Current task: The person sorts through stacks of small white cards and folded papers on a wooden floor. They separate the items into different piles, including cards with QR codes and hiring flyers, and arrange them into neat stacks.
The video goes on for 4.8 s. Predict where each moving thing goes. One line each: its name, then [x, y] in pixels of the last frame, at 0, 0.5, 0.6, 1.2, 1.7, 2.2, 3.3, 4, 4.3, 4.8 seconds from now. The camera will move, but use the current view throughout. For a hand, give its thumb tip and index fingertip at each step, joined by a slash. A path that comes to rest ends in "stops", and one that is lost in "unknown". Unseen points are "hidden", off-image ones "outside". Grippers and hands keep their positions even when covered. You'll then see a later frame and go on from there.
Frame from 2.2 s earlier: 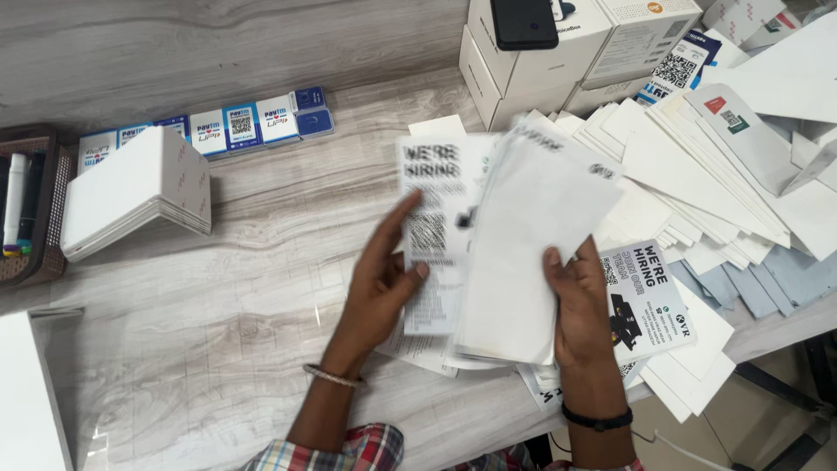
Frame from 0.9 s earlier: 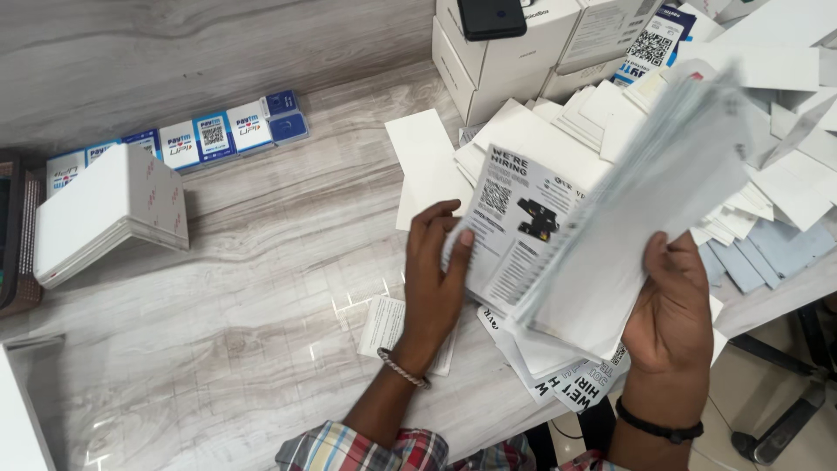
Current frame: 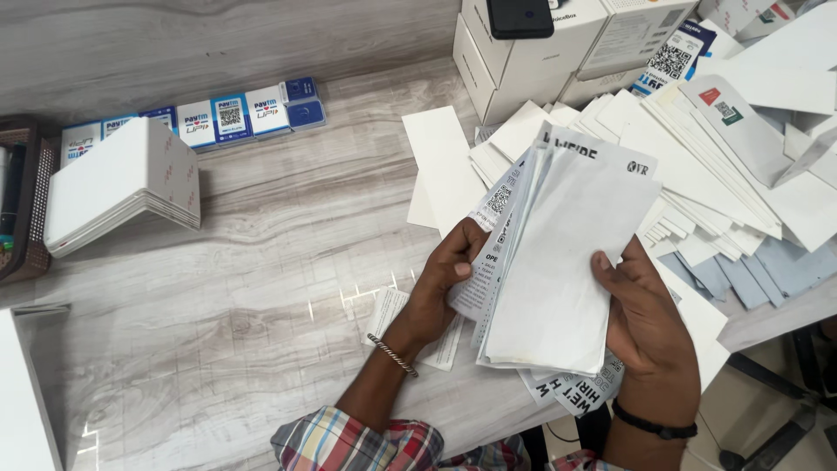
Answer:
stack of hiring flyers: [556, 255] [651, 223] [662, 232] [630, 247] [603, 236] [716, 258] [598, 241] [739, 243] [618, 231] [676, 223]
hiring flyer: hidden [562, 288] [562, 288] [562, 288] [562, 288] [532, 244] [529, 213] hidden hidden hidden
blank white sheet: hidden [564, 344] [564, 344] [564, 344] [564, 344] [564, 344] [564, 344] [575, 275] [524, 222] hidden
left hand: [470, 265]/[475, 261] [512, 268]/[471, 212] [514, 278]/[474, 215] [484, 234]/[477, 232] [485, 237]/[492, 233] [505, 270]/[480, 224] [497, 249]/[491, 229] [527, 284]/[524, 239] [495, 248]/[487, 226] [532, 285]/[518, 242]
right hand: [595, 256]/[592, 217] [687, 241]/[656, 219] [693, 250]/[651, 211] [655, 249]/[628, 226] [637, 242]/[634, 212] [723, 258]/[768, 232] [626, 253]/[637, 211] [764, 257]/[759, 236] [646, 252]/[643, 216] [702, 251]/[708, 224]

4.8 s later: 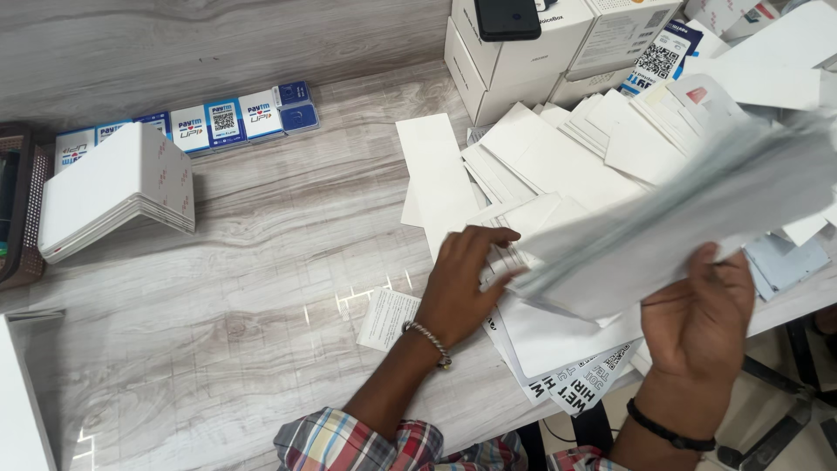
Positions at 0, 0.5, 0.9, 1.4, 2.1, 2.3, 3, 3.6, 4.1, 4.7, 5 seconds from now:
stack of hiring flyers: [674, 222] [704, 240] [612, 232] [589, 243] [706, 230] [668, 224] [650, 224] [661, 252] [637, 250] [584, 251] [586, 250]
blank white sheet: [556, 338] [551, 271] [518, 264] [500, 269] hidden hidden hidden hidden hidden hidden hidden
hiring flyer: hidden [537, 349] [537, 349] [542, 308] [547, 261] [517, 250] hidden hidden hidden hidden hidden
hiring flyer: hidden [534, 369] [534, 369] [534, 369] [534, 369] [534, 369] [534, 369] [561, 285] [554, 274] [542, 240] [547, 233]
left hand: [528, 285]/[515, 241] [504, 258]/[493, 238] [494, 250]/[500, 249] [488, 269]/[491, 257] [518, 269]/[506, 227] [494, 242]/[484, 215] [505, 257]/[509, 236] [530, 294]/[506, 242] [517, 278]/[503, 247] [518, 272]/[505, 235] [514, 268]/[497, 210]
right hand: [699, 251]/[706, 224] [747, 254]/[733, 247] [641, 248]/[646, 208] [625, 252]/[610, 225] [726, 246]/[709, 224] [695, 246]/[673, 215] [681, 246]/[668, 214] [699, 251]/[678, 240] [688, 246]/[669, 217] [642, 247]/[619, 219] [642, 246]/[619, 223]

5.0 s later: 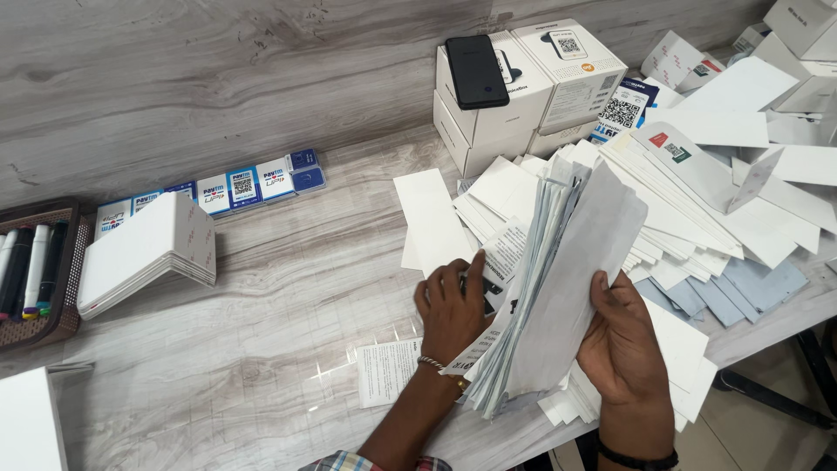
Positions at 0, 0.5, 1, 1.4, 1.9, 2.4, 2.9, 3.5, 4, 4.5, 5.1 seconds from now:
stack of hiring flyers: [556, 281] [547, 278] [624, 252] [713, 259] [702, 270] [517, 259] [335, 250] [336, 249] [348, 253] [350, 283] [328, 234]
hiring flyer: [504, 262] [470, 267] hidden hidden hidden hidden hidden hidden hidden hidden hidden
hiring flyer: [525, 380] [525, 380] [499, 265] [520, 283] [501, 290] hidden hidden hidden hidden hidden hidden
left hand: [498, 304]/[478, 251] [467, 278]/[473, 253] [523, 342]/[523, 291] [539, 348]/[526, 296] [473, 287]/[458, 242] [463, 264]/[452, 235] [309, 256]/[269, 228] [321, 264]/[276, 242] [323, 270]/[291, 248] [325, 270]/[308, 261] [318, 266]/[288, 258]
right hand: [601, 274]/[581, 256] [584, 274]/[580, 249] [663, 267]/[655, 243] [712, 283]/[705, 277] [713, 270]/[705, 264] [540, 259]/[569, 223] [360, 256]/[390, 207] [360, 262]/[381, 223] [359, 270]/[382, 226] [355, 272]/[369, 243] [357, 263]/[378, 233]

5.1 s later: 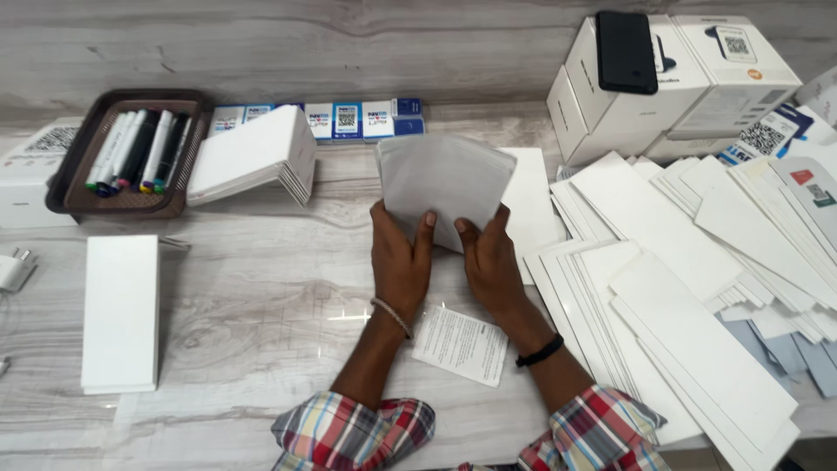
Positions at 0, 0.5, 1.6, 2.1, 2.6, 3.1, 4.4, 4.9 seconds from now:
stack of hiring flyers: [442, 187] [374, 222] [192, 299] [148, 295] [141, 303] [143, 298] [181, 293] [181, 293]
small printed leaflet: [460, 345] [460, 345] [460, 345] [460, 345] [460, 345] [460, 345] [566, 279] [555, 290]
white folded card stand: [122, 313] [122, 313] [106, 271] [79, 283] [89, 282] [94, 304] stops
long white card: [704, 340] [704, 340] [704, 340] [704, 340] [704, 340] [704, 340] [687, 265] [437, 266]
left hand: [431, 215]/[398, 201] [350, 252]/[311, 236] [132, 317]/[26, 288] [111, 315]/[4, 300] [117, 314]/[3, 297] [198, 351]/[147, 289] [567, 311]/[581, 303] [433, 269]/[480, 250]
right hand: [460, 223]/[485, 199] [409, 273]/[415, 254] [237, 303]/[246, 289] [179, 302]/[190, 286] [177, 326]/[202, 267] [214, 385]/[209, 329] [713, 280]/[716, 273] [499, 306]/[495, 270]

